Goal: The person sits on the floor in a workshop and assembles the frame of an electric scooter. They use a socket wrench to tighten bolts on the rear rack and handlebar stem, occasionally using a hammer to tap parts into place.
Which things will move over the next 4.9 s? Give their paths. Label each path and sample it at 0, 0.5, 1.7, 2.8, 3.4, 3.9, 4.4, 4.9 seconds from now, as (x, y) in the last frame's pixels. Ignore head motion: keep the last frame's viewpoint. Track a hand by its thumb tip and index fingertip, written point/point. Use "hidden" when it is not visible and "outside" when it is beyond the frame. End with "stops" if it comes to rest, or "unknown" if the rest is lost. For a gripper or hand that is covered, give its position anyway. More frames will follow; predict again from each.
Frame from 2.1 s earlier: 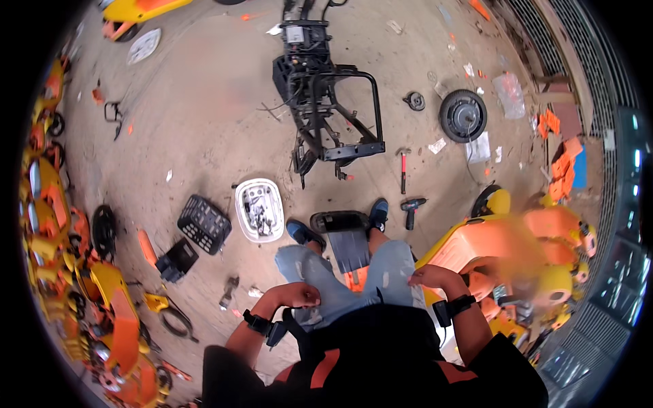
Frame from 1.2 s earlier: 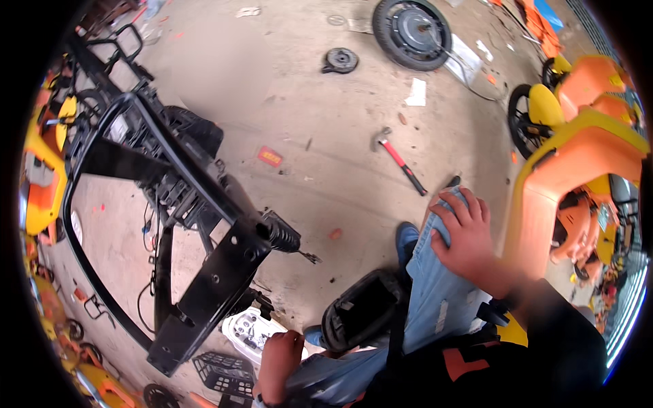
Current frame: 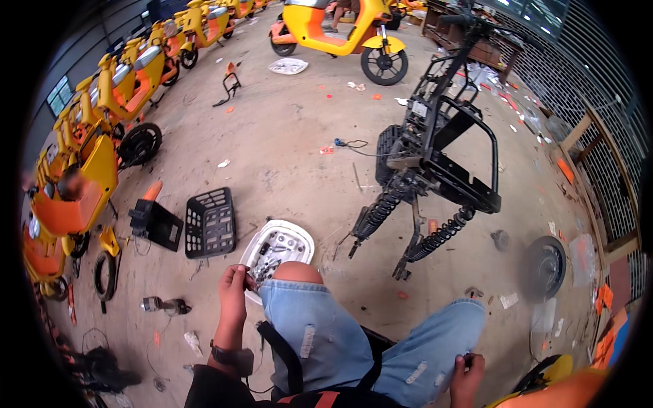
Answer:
long chrome socket: hidden hidden (318, 385) (314, 374) (291, 370) (197, 300) outside (396, 277)
short chrome socket: hidden hidden (305, 386) (306, 384) (277, 366) (172, 288) outside (381, 249)
left hand: (240, 267)/(248, 272) (272, 365)/(261, 362) (311, 385)/(309, 394) (300, 376)/(306, 379) (281, 366)/(283, 372) (180, 293)/(186, 298) outside (391, 256)/(389, 265)
right hand: (458, 360)/(465, 359) (453, 379)/(458, 375) (459, 306)/(464, 302) (458, 318)/(464, 314) (470, 316)/(471, 314) (457, 317)/(460, 312) (417, 283)/(415, 283) (414, 272)/(402, 262)

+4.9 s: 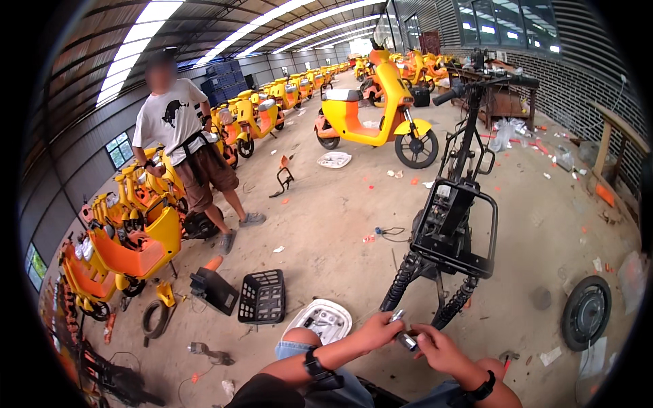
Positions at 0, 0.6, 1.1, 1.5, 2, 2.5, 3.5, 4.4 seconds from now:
long chrome socket: (407, 341) (450, 325) (443, 299) (435, 313) (433, 317) (431, 322) (423, 320) (408, 336)
short chrome socket: (397, 317) (422, 310) (407, 297) (411, 305) (415, 309) hidden hidden hidden
left hand: (404, 323)/(404, 331) (426, 319)/(430, 318) (413, 305)/(414, 300) (416, 314)/(419, 304) (414, 308)/(422, 306) (420, 310)/(424, 313) (409, 316)/(418, 319) (304, 363)/(306, 370)
right hand: (418, 336)/(412, 328) (455, 321)/(448, 318) (444, 305)/(442, 292) (429, 318)/(430, 303) (429, 322)/(430, 312) (427, 324)/(428, 317) (418, 320)/(419, 314) (403, 333)/(405, 331)

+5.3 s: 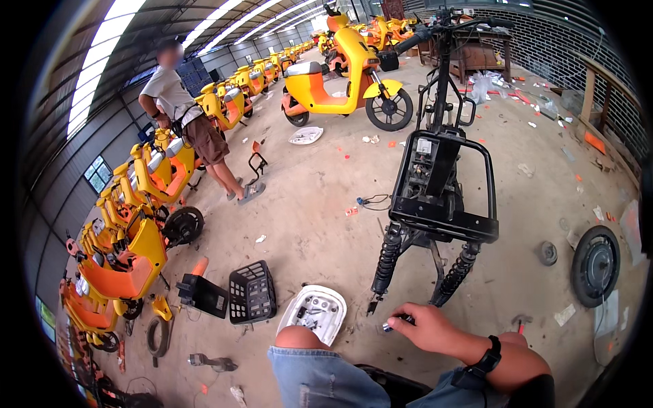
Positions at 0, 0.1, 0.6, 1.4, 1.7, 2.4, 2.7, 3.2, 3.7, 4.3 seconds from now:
long chrome socket: (396, 323) (396, 324) (404, 332) (395, 333) (394, 329) (431, 312) (434, 316) (439, 301) (473, 292) (484, 256)
short chrome socket: hidden hidden hidden hidden hidden (417, 310) (393, 291) (393, 297) (389, 300) (386, 297)
left hand: (267, 289)/(274, 294) (271, 255)/(276, 261) (284, 353)/(288, 358) (291, 378)/(294, 382) (247, 333)/(253, 336) (423, 313)/(432, 309) (401, 290)/(410, 290) (402, 302)/(404, 301) (397, 306)/(400, 304) (392, 303)/(395, 299)
right hand: (390, 322)/(393, 319) (390, 323)/(393, 319) (398, 332)/(400, 328) (389, 333)/(392, 329) (389, 326)/(391, 323) (427, 305)/(423, 312) (420, 301)/(418, 297) (438, 285)/(427, 293) (477, 261)/(464, 280) (489, 243)/(484, 250)

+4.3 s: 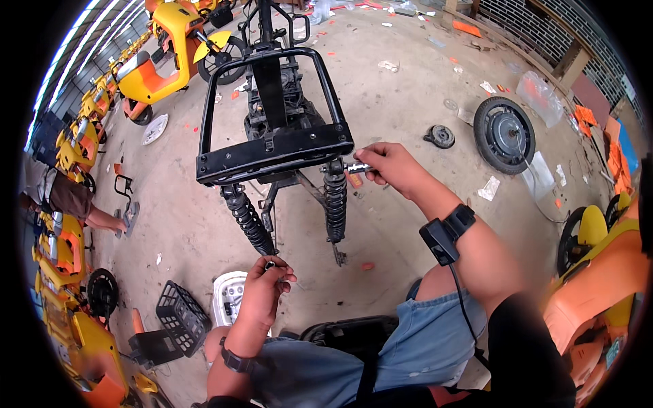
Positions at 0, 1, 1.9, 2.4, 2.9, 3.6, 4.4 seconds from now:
short chrome socket: (269, 265) (277, 264) (215, 172) hidden hidden hidden hidden
left hand: (280, 269)/(281, 262) (288, 268)/(289, 262) (227, 155)/(222, 150) (238, 136)/(233, 129) (242, 125)/(238, 117) (296, 157)/(284, 157) (299, 185)/(290, 186)
right hand: (358, 152)/(357, 162) (355, 152)/(351, 158) (355, 175)/(357, 178) (359, 171)/(356, 166) (358, 173)/(360, 171) (365, 200)/(368, 197) (363, 217)/(353, 209)

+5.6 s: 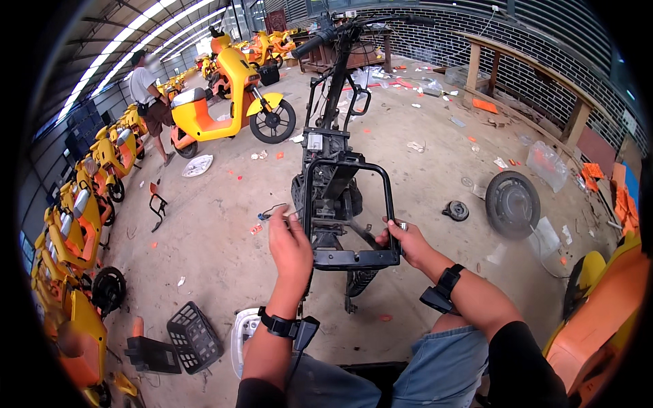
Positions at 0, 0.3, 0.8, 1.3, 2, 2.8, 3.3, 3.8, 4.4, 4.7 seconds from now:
long chrome socket: (401, 225) (400, 225) (404, 216) (410, 216) (401, 225) (387, 237) (382, 240) (382, 241) (391, 253) (397, 252)
left hand: (298, 215)/(285, 208) (317, 228)/(312, 227) (319, 239)/(320, 233) (331, 245)/(331, 240) (314, 256)/(311, 252) (296, 269)/(295, 263) (278, 247)/(274, 256) (320, 249)/(311, 252) (317, 250)/(308, 252) (311, 252)/(302, 255)
right hand: (390, 221)/(382, 224) (385, 223)/(385, 231) (390, 218)/(393, 228) (397, 218)/(399, 227) (387, 225)/(389, 234) (370, 238)/(370, 242) (364, 239)/(366, 242) (364, 242)/(376, 241) (385, 254)/(393, 253) (396, 259)/(399, 252)

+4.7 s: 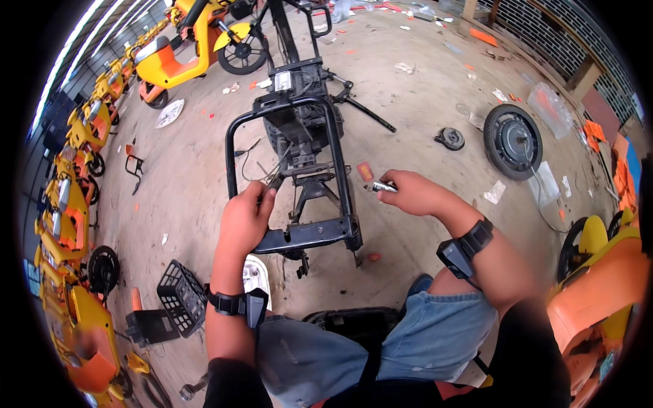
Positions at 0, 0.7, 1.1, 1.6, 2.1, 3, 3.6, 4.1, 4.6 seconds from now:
long chrome socket: (381, 187) (364, 214) (354, 218) (354, 220) (353, 220) (353, 218) (363, 215) stops
left hand: (272, 193)/(263, 197) (257, 193)/(250, 201) (259, 192)/(252, 199) (259, 193)/(253, 202) (262, 193)/(255, 200) stops
right hand: (380, 197)/(384, 186) (374, 225)/(373, 217) (362, 231)/(368, 225) (362, 231)/(364, 225) (360, 231)/(366, 227) (366, 222)/(366, 220) (369, 234)/(372, 230) (368, 222)/(370, 218) (368, 224)/(366, 220)

